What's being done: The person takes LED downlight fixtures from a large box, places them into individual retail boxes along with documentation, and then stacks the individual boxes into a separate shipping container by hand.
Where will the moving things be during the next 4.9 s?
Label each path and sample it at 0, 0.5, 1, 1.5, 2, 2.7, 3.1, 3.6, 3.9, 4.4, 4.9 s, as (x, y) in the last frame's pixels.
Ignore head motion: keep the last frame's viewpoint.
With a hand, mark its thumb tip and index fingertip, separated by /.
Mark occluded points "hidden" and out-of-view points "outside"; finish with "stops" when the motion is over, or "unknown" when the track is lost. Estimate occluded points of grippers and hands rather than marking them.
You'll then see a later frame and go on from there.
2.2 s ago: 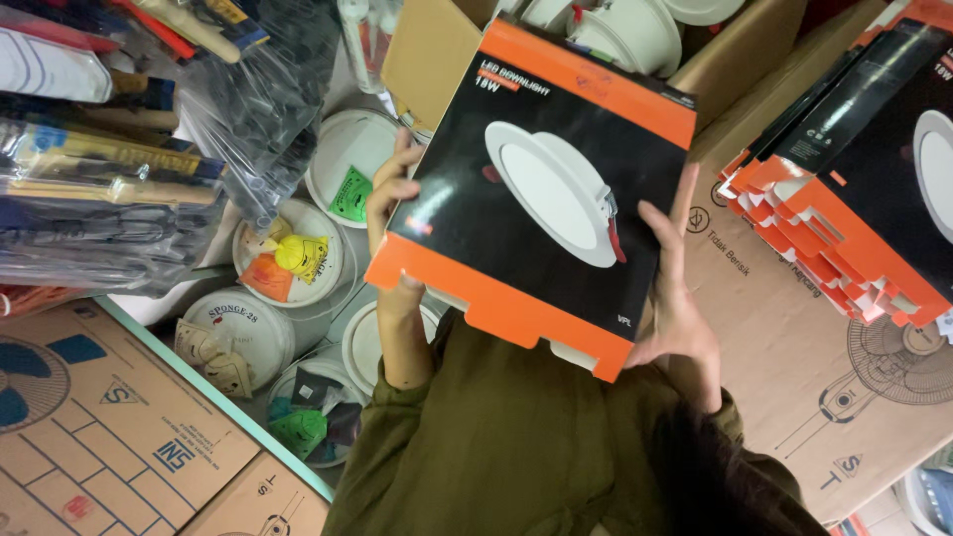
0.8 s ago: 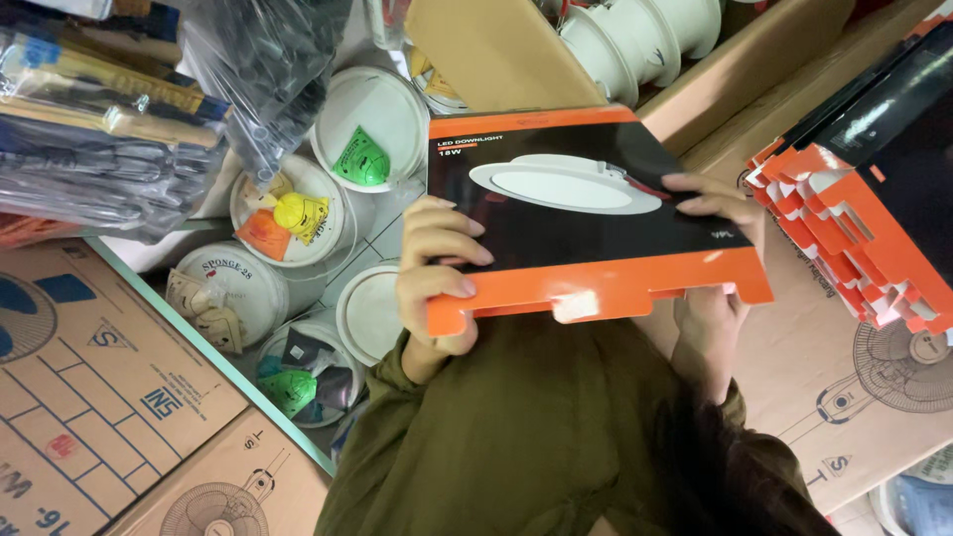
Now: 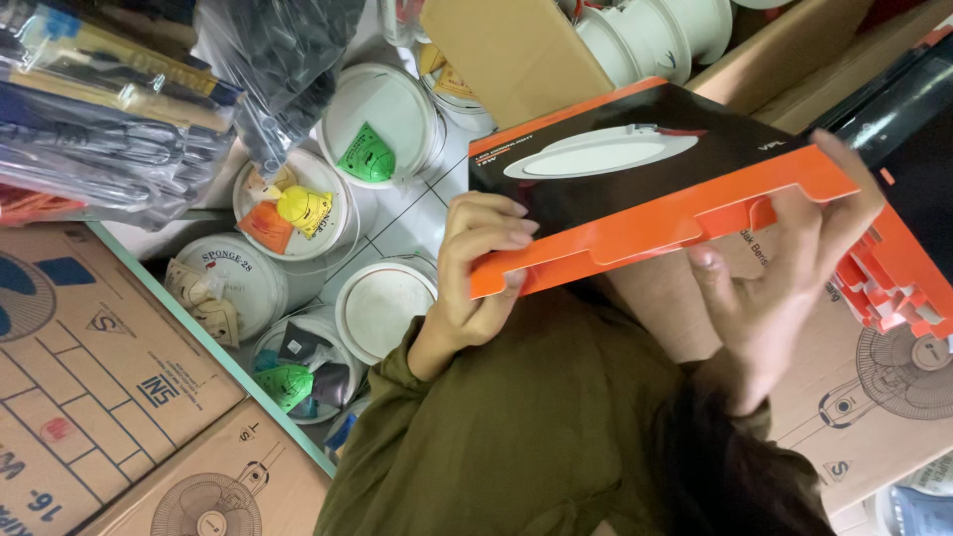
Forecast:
black and orange downlight retail box: (633, 179) (633, 167) (622, 184) (634, 190) (640, 186) (627, 191) (639, 183) (610, 194) (623, 187) (605, 170) (595, 146)
left hand: (527, 265)/(517, 239) (543, 271)/(492, 189) (523, 241)/(451, 169) (521, 264)/(480, 212) (538, 258)/(492, 200) (535, 279)/(487, 215) (539, 294)/(489, 207) (513, 285)/(433, 171) (509, 282)/(431, 158) (514, 228)/(390, 172) (510, 220)/(421, 124)
right hand: (676, 239)/(759, 198) (708, 247)/(732, 222) (704, 305)/(724, 292) (708, 319)/(729, 295) (725, 330)/(730, 293) (760, 311)/(734, 280) (780, 283)/(759, 253) (693, 351)/(695, 315) (713, 320)/(717, 297) (668, 351)/(689, 322) (672, 330)/(691, 274)

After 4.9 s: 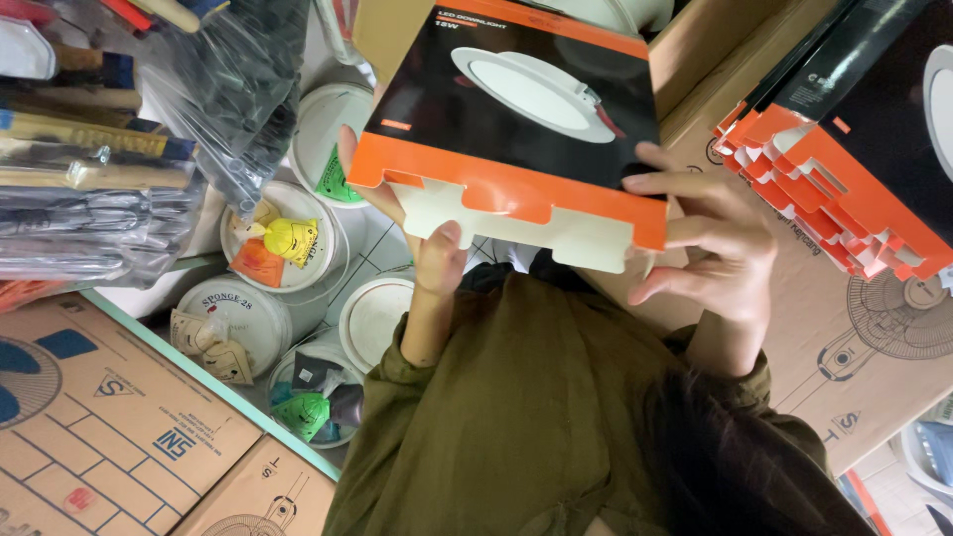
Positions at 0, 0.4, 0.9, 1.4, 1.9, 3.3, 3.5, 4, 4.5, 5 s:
black and orange downlight retail box: (521, 127) (528, 115) (569, 144) (607, 143) (596, 149) (568, 107) (552, 111) (533, 107) stops
left hand: (451, 220)/(349, 139) (473, 231)/(367, 155) (455, 260)/(435, 165) (528, 234)/(513, 208) (497, 247)/(494, 212) (487, 212)/(491, 190) (487, 207)/(490, 188) (485, 239)/(446, 196) (512, 234)/(464, 229) (514, 232)/(471, 231)
right hand: (637, 299)/(646, 238) (645, 213)/(663, 195) (747, 198)/(746, 175) (750, 183)/(840, 158) (799, 217)/(768, 191) (725, 143)/(766, 137) (707, 134)/(746, 127) (701, 148)/(713, 64) (696, 140)/(696, 106) (701, 136)/(706, 102)

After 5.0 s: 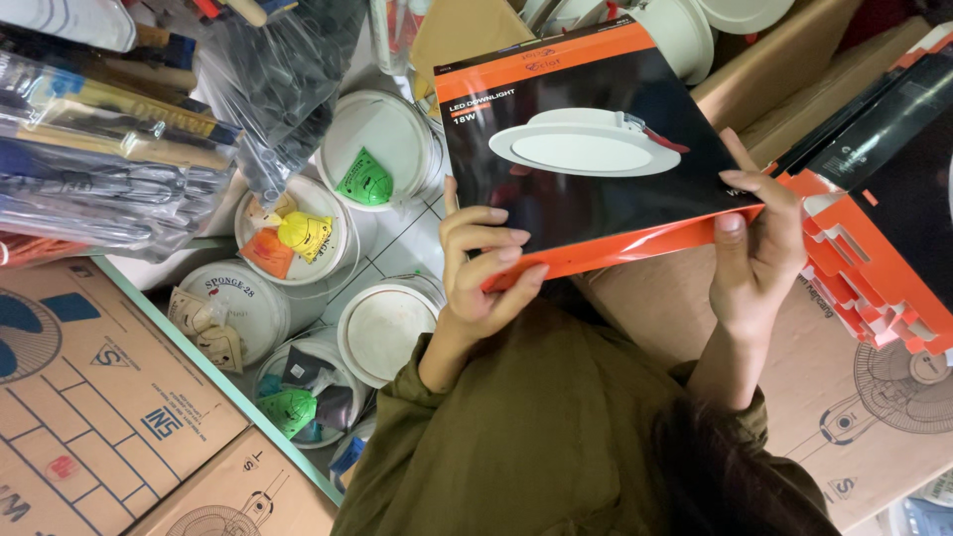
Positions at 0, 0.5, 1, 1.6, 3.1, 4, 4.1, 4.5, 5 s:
black and orange downlight retail box: (588, 152) (576, 148) (545, 135) (532, 129) (555, 154) (570, 149) (565, 147) (533, 144) (485, 141)
left hand: (545, 262)/(511, 250) (521, 237)/(472, 219) (568, 233)/(545, 171) (554, 202)/(541, 157) (544, 220)/(531, 159) (529, 227)/(527, 157) (528, 252)/(518, 158) (556, 252)/(493, 182) (512, 260)/(507, 195)
right hand: (727, 206)/(735, 178) (687, 222)/(738, 150) (603, 219)/(607, 171) (577, 218)/(612, 204) (582, 210)/(617, 141) (557, 252)/(617, 167) (579, 256)/(617, 165) (595, 284)/(577, 179) (527, 233)/(553, 165)

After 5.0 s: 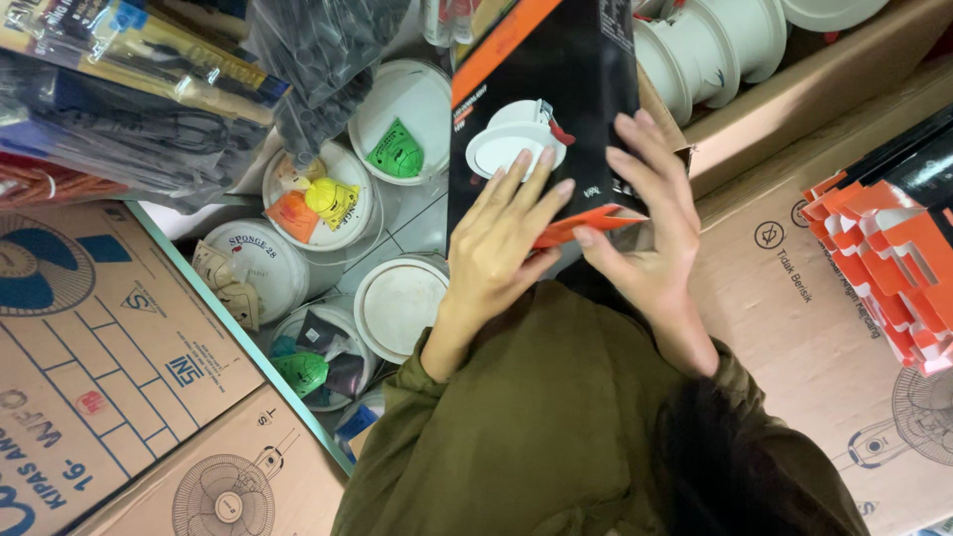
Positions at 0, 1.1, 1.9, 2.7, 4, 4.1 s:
black and orange downlight retail box: (543, 119) (535, 242) (586, 191) (618, 230) (604, 234) (591, 237)
left hand: (553, 249)/(559, 180) (514, 150)/(554, 149) (463, 145)/(499, 136) (511, 174)/(534, 172) (495, 167)/(524, 182) (487, 167)/(520, 173)
right hand: (576, 224)/(614, 153) (587, 246)/(614, 179) (640, 234)/(633, 202) (631, 255)/(628, 239) (628, 289)/(624, 276) (628, 306)/(623, 287)

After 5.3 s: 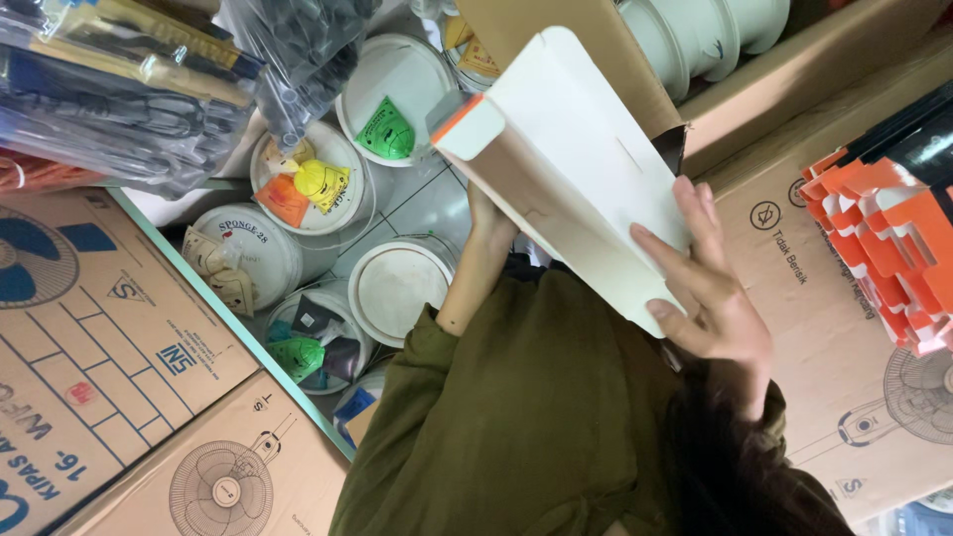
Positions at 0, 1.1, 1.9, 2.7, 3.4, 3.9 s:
black and orange downlight retail box: (563, 201) (592, 198) (641, 201) (665, 232) (574, 259) (630, 183)
left hand: (480, 150)/(507, 138) (500, 74)/(480, 55) (528, 129)/(536, 94) (589, 245)/(566, 153) (502, 305)/(449, 204) (537, 261)/(473, 149)
right hand: (653, 299)/(639, 242) (634, 328)/(641, 311) (679, 308)/(714, 265) (696, 273)/(795, 234) (802, 176)/(831, 119) outside

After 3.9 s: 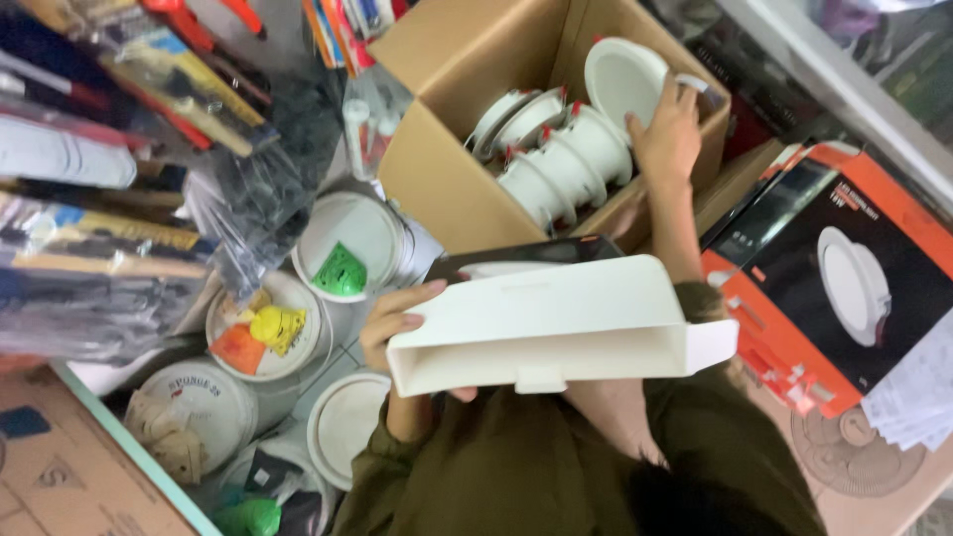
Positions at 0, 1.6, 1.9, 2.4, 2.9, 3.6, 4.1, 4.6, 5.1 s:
black and orange downlight retail box: (539, 320) (461, 310) (388, 332) (449, 370) (599, 487) (717, 482) (712, 448) (710, 434) (702, 418)
white round LED downlight: (628, 83) (608, 208) (466, 319) (441, 433) outside outside outside outside (723, 514)
left hand: (480, 394)/(412, 313) (451, 352)/(382, 300) (423, 357)/(367, 302) (433, 417)/(380, 358) (542, 530)/(522, 503) (669, 535)/(620, 475) (663, 504)/(596, 426) (660, 477)/(561, 444) (645, 464)/(551, 429)
right hand: (627, 120)/(671, 71) (724, 230)/(725, 219) (596, 313)/(607, 288) (541, 430)/(545, 414) outside outside outside outside (787, 482)/(787, 486)

